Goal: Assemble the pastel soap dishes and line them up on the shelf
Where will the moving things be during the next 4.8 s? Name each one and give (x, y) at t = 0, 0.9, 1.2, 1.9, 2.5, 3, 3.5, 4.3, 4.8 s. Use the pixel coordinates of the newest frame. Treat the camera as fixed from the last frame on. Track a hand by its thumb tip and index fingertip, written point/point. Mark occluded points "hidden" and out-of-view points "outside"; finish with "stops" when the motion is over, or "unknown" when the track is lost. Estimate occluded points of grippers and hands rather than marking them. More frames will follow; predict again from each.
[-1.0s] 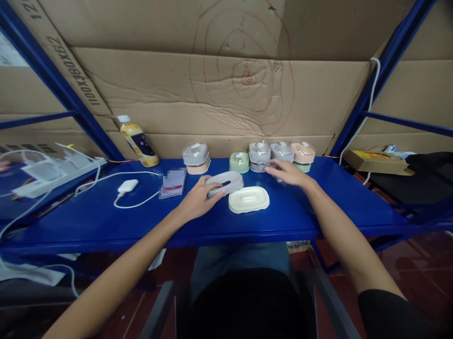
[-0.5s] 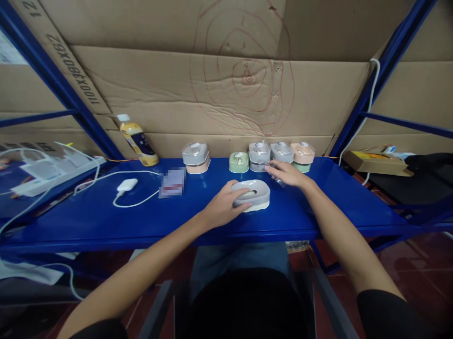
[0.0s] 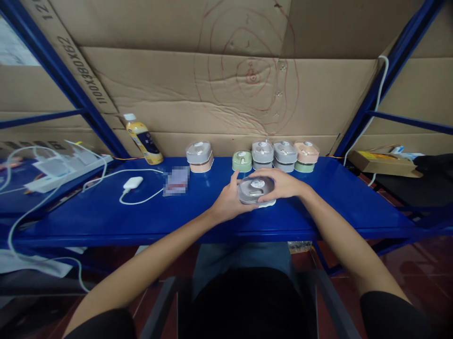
grey soap dish tray: (256, 192) (253, 195) (251, 196) (235, 149) (243, 152) stops
clear soap dish lid: (257, 186) (253, 190) (252, 191) (235, 145) (243, 148) stops
grey soap dish tray: (199, 153) (199, 153) (199, 153) (199, 153) (199, 153) (201, 153) (244, 179) (250, 194) (225, 177)
clear soap dish lid: (199, 148) (199, 148) (199, 148) (199, 148) (199, 148) (202, 147) (245, 171) (283, 168) (283, 171)
left hand: (258, 207)/(240, 169) (257, 210)/(242, 175) (251, 211)/(246, 180) (239, 156)/(222, 147) (238, 146)/(226, 143) (210, 157)/(196, 146) (237, 190)/(242, 164) (242, 206)/(252, 196) (227, 186)/(226, 180)
right hand: (258, 203)/(246, 178) (255, 208)/(241, 183) (254, 208)/(241, 182) (299, 137)/(287, 147) (295, 139)/(285, 153) (290, 142)/(283, 155) (255, 187)/(254, 160) (272, 166)/(272, 167) (272, 168)/(273, 172)

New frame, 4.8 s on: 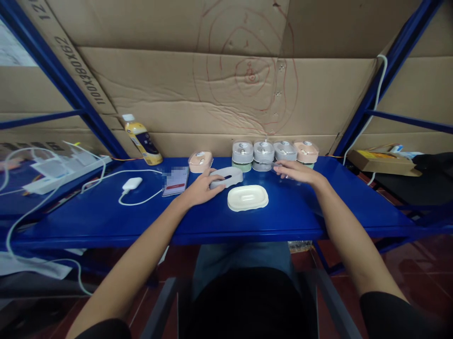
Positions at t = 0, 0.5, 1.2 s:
grey soap dish tray: (225, 177) (245, 190) (251, 199)
clear soap dish lid: (283, 170) (283, 167) (255, 184)
left hand: (227, 186)/(226, 180) (239, 204)/(244, 192) (245, 216)/(242, 176)
right hand: (272, 168)/(273, 172) (272, 163)/(271, 167) (260, 199)/(249, 175)

